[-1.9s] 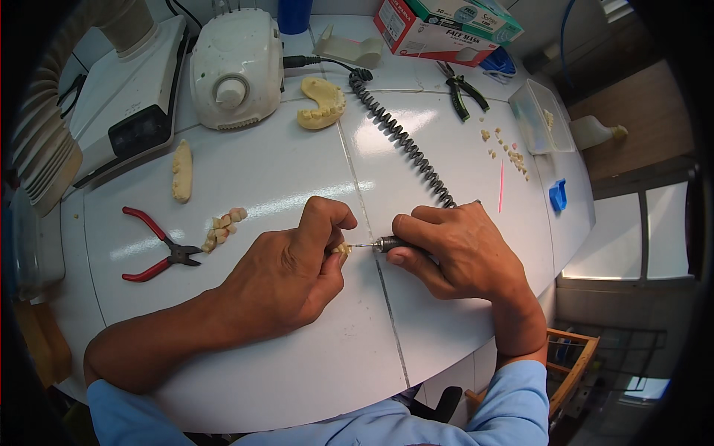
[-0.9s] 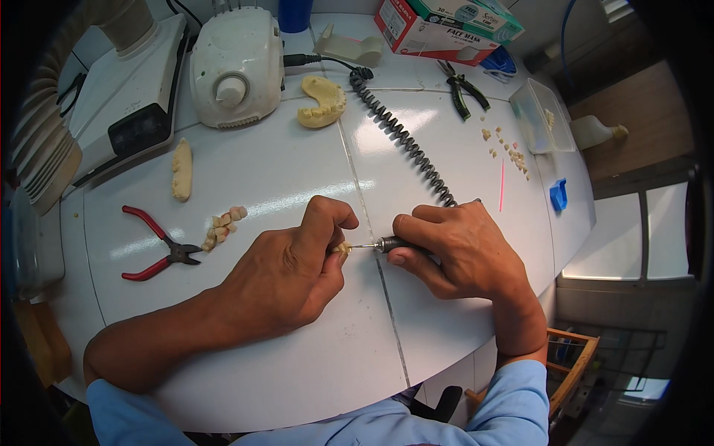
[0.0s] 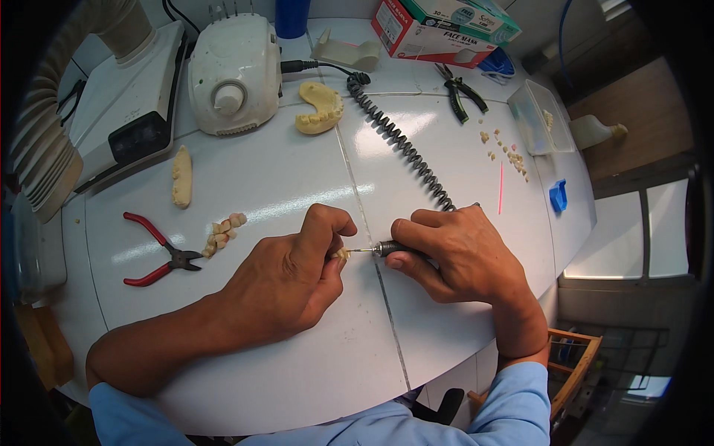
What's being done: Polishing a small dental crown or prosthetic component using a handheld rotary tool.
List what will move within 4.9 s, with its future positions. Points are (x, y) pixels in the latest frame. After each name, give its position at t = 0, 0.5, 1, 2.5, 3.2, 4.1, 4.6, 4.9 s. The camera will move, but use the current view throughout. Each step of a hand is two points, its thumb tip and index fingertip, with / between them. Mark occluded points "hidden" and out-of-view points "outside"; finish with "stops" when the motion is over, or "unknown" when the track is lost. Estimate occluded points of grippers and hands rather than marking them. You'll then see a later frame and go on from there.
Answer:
small ivory dental crown: (340, 255) (341, 255) (342, 257) (344, 258) (344, 256) (346, 273) (351, 280) hidden
grey rotary handpiece with coiled cord: (393, 249) (393, 250) (396, 254) (395, 250) (396, 253) (395, 259) (395, 264) (395, 267)
left hand: (327, 270)/(335, 229) (327, 269)/(336, 229) (328, 272)/(338, 231) (327, 273)/(339, 232) (326, 272)/(339, 231) (325, 285)/(346, 242) (327, 289)/(356, 250) (329, 293)/(361, 254)
right hand: (388, 259)/(411, 249) (387, 260)/(411, 250) (388, 262)/(412, 251) (390, 264)/(413, 252) (392, 262)/(415, 250) (390, 271)/(414, 256) (390, 277)/(409, 258) (390, 278)/(408, 260)

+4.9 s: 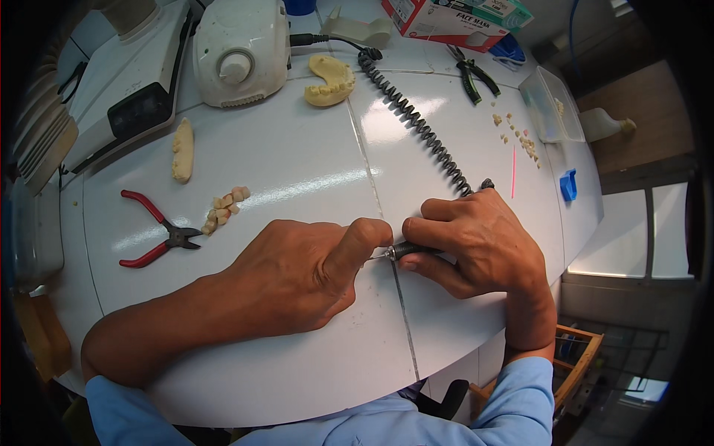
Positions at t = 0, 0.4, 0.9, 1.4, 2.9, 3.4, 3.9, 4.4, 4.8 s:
left hand: (336, 275)/(372, 233) (337, 276)/(377, 238) (338, 275)/(376, 238) (337, 274)/(374, 238) (334, 271)/(372, 234) (333, 264)/(360, 223) stops

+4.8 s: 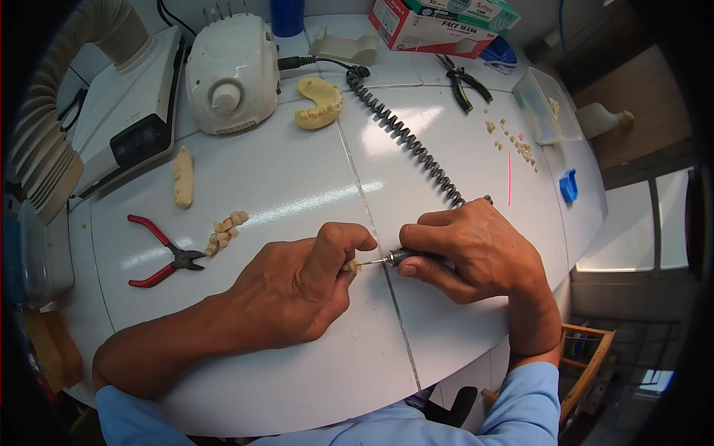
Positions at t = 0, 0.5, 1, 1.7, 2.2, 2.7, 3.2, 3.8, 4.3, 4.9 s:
small ivory dental crown: (350, 266) (360, 257) (368, 256) (370, 264) (366, 264) (355, 244) (351, 248) (349, 252) stops
grey rotary handpiece with coiled cord: (404, 255) (425, 245) (403, 275) (409, 298) (406, 303) (408, 227) (405, 233) (403, 237) stops
left hand: (337, 279)/(354, 240) (346, 266)/(355, 225) (352, 263)/(365, 220) (366, 283)/(363, 250) (361, 277)/(369, 263) (359, 261)/(351, 243) (359, 260)/(347, 250) (356, 262)/(342, 256) stops
right hand: (401, 268)/(423, 254) (406, 255)/(422, 234) (388, 256)/(392, 253) (391, 266)/(388, 256) (390, 270)/(388, 265) (400, 239)/(427, 226) (398, 239)/(428, 234) (396, 245)/(425, 237) unknown

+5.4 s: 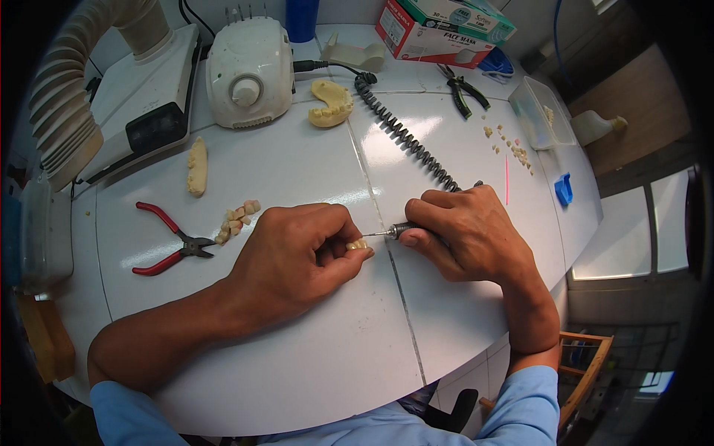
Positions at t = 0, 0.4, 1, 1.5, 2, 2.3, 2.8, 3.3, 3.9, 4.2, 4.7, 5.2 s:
small ivory dental crown: (357, 244) (367, 245) (373, 233) (371, 254) (366, 243) (364, 237) (360, 226) (361, 226) (368, 231) (367, 237) (370, 240) (363, 219)
grey rotary handpiece with coiled cord: (405, 230) (398, 180) (393, 183) (458, 198) (463, 201) (462, 197) (450, 194) stops
left hand: (362, 256)/(349, 249) (365, 261)/(352, 247) (366, 237)/(361, 236) (371, 267)/(373, 243) (350, 262)/(360, 248) (346, 251)/(362, 226) (350, 233)/(347, 194) (348, 232)/(351, 200) (345, 244)/(356, 229) (345, 249)/(357, 240) (350, 251)/(355, 243) (351, 239)/(347, 229)
right hand: (399, 236)/(423, 230) (410, 199)/(402, 168) (405, 199)/(389, 163) (382, 214)/(378, 159) (386, 210)/(359, 174) (388, 195)/(365, 170) (379, 234)/(377, 216) (372, 236)/(369, 227) (377, 233)/(370, 222) (374, 240)/(376, 234) (378, 240)/(377, 235) (377, 228)/(369, 215)

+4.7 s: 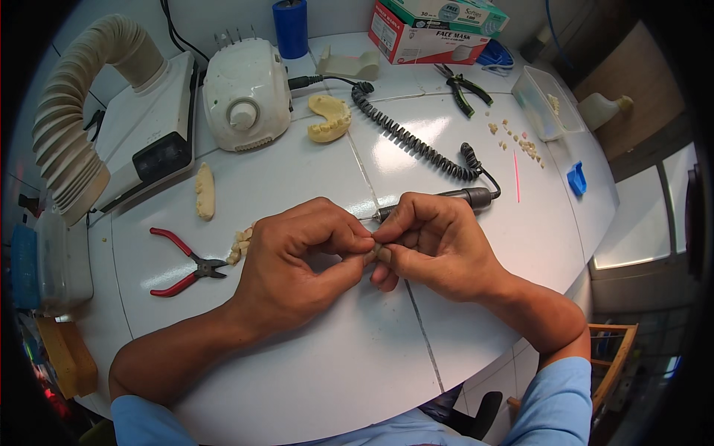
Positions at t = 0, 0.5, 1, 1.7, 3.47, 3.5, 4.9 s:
small ivory dental crown: (377, 252) (368, 232) (367, 244) (372, 255) (371, 252) (371, 252) (374, 259)
left hand: (358, 264)/(362, 255) (358, 252)/(353, 243) (359, 262)/(355, 237) unknown
right hand: (385, 251)/(384, 246) (382, 240)/(374, 227) (381, 247)/(370, 239) (384, 258)/(372, 250) (384, 255)/(374, 248) (384, 256)/(374, 249) (383, 262)/(377, 255)

